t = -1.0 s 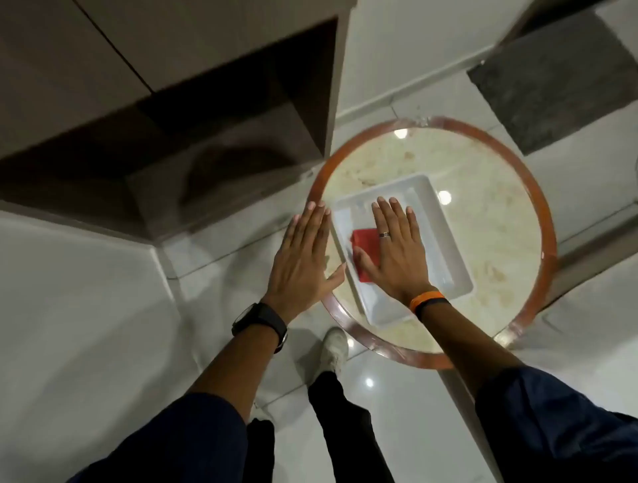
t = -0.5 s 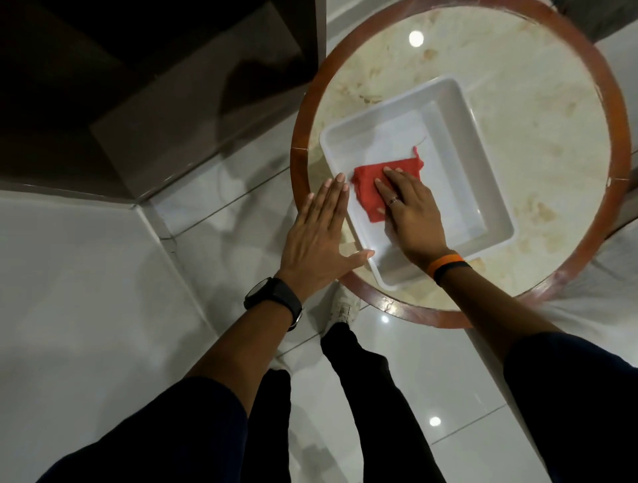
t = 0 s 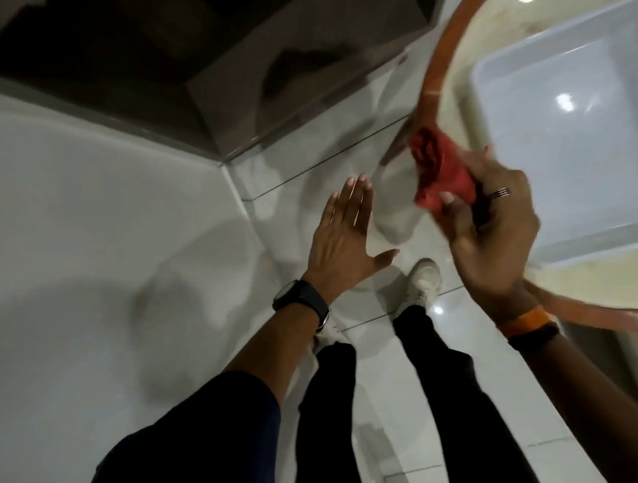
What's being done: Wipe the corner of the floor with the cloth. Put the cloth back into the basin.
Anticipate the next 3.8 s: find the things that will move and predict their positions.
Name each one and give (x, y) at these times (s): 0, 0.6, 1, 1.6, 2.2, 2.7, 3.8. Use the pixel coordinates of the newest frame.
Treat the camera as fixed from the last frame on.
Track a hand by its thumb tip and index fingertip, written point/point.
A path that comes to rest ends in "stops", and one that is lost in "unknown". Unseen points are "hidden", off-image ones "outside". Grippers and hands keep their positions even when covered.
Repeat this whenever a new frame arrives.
red cloth: (445, 171) (277, 249) (250, 216) (268, 255) (283, 292) (250, 218) (362, 191)
left hand: (397, 249)/(360, 186) (256, 272)/(246, 233) (254, 259)/(243, 222) (254, 265)/(245, 228) (259, 277)/(250, 240) (254, 267)/(250, 236) (340, 223)/(298, 153)
right hand: (454, 191)/(466, 157) (277, 253)/(279, 245) (247, 218)/(255, 210) (265, 251)/(268, 258) (280, 291)/(284, 300) (253, 227)/(256, 216) (373, 218)/(376, 189)

